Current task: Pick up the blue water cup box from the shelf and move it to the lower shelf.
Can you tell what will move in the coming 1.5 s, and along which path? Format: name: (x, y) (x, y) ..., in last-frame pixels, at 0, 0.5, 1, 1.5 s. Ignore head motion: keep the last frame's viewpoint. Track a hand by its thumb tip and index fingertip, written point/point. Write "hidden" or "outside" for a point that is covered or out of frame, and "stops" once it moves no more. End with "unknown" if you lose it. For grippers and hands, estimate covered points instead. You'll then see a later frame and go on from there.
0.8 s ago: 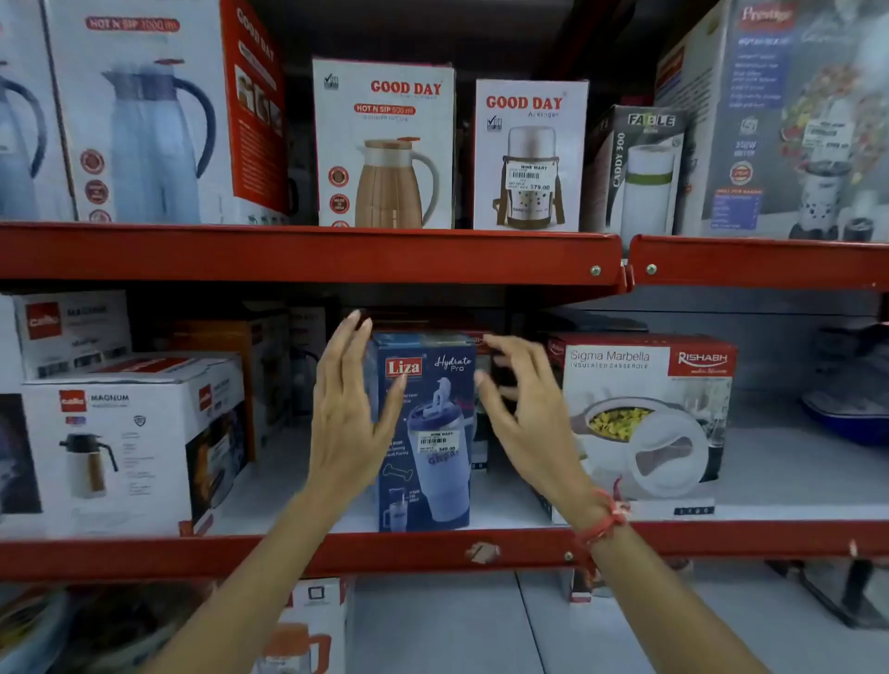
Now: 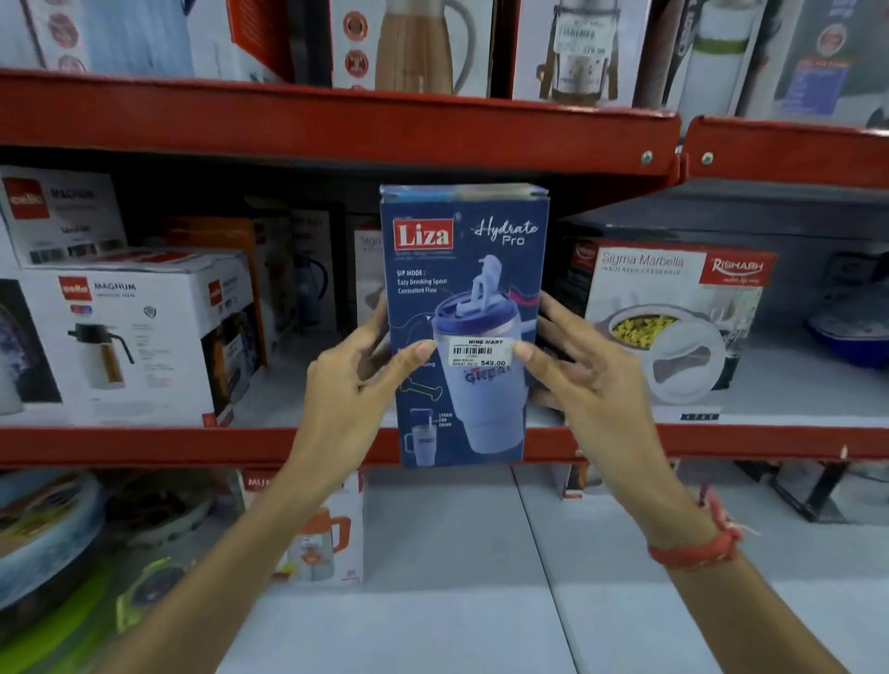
blue Liza water cup box: (463, 327) (522, 440) (517, 589) (529, 583)
left hand: (425, 347)/(407, 291) (473, 488)/(446, 412) (489, 638)/(466, 584) (500, 616)/(469, 548)
right hand: (518, 349)/(531, 286) (595, 506)/(602, 432) (562, 625)/(557, 579) (598, 588)/(581, 550)

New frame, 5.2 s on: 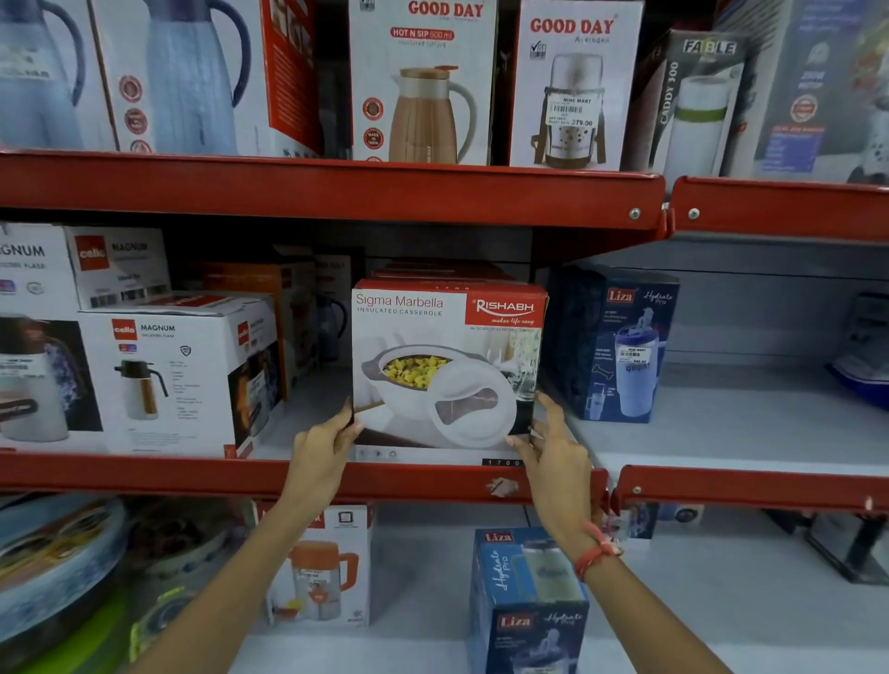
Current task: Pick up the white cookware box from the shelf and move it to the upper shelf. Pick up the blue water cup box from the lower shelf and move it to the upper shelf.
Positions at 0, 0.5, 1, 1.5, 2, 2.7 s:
blue Liza water cup box: (528, 611) (528, 611) (534, 642) (569, 550) (650, 457) (684, 371)
left hand: (356, 425)/(349, 398) (457, 666)/(433, 591) (495, 666)/(490, 633) (513, 561)/(523, 532) (599, 457)/(594, 440) (656, 376)/(643, 378)
right hand: (509, 435)/(541, 387) (545, 651)/(588, 585) outside/(558, 636) (627, 560)/(606, 522) (718, 479)/(697, 441) (724, 383)/(721, 358)

